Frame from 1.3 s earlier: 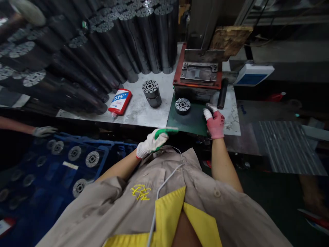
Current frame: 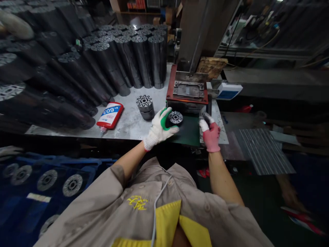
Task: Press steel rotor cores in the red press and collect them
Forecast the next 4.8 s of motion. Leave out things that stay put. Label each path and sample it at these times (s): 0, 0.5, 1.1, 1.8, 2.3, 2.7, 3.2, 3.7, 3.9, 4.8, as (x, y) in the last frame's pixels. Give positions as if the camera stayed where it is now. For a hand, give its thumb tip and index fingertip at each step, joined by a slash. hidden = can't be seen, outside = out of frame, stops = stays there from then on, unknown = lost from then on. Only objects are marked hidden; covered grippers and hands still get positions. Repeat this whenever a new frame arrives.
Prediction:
round slotted steel rotor core: (175, 119) (178, 119) (178, 121) (178, 118) (178, 121) (178, 117) (179, 119) (179, 119) (179, 117) (184, 117)
left hand: (180, 130)/(173, 112) (184, 126)/(180, 109) (181, 123)/(180, 110) (180, 119)/(180, 109) (182, 123)/(180, 110) (184, 119)/(181, 111) (185, 125)/(180, 110) (183, 126)/(182, 110) (184, 118)/(182, 111) unknown
right hand: (201, 119)/(201, 113) (178, 96)/(189, 95) (178, 119)/(177, 119) (180, 92)/(189, 92) (181, 119)/(180, 120) (181, 107)/(183, 105) (183, 108)/(182, 108) (180, 119)/(178, 118) (194, 113)/(191, 111) (175, 126)/(184, 107)

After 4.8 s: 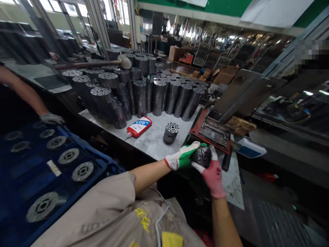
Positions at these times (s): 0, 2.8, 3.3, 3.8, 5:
round slotted steel rotor core: (202, 156) (33, 174) (33, 180) stops
round slotted steel rotor core: (172, 130) (172, 130) (172, 130) (175, 132) (193, 155)

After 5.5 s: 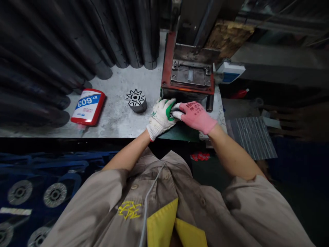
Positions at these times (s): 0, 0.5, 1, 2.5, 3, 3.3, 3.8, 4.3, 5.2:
right hand: (176, 111)/(175, 110) (181, 90)/(183, 90) (181, 87)/(187, 79) (175, 114)/(172, 116) (182, 88)/(183, 87) (177, 109)/(177, 109) (181, 97)/(181, 96) (177, 96)/(182, 91) (180, 78)/(186, 73)

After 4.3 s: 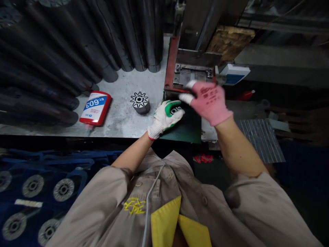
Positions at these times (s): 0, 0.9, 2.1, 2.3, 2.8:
right hand: (179, 98)/(184, 93) (181, 80)/(188, 75) (182, 106)/(180, 106) (181, 107)/(179, 107) (182, 100)/(182, 99)

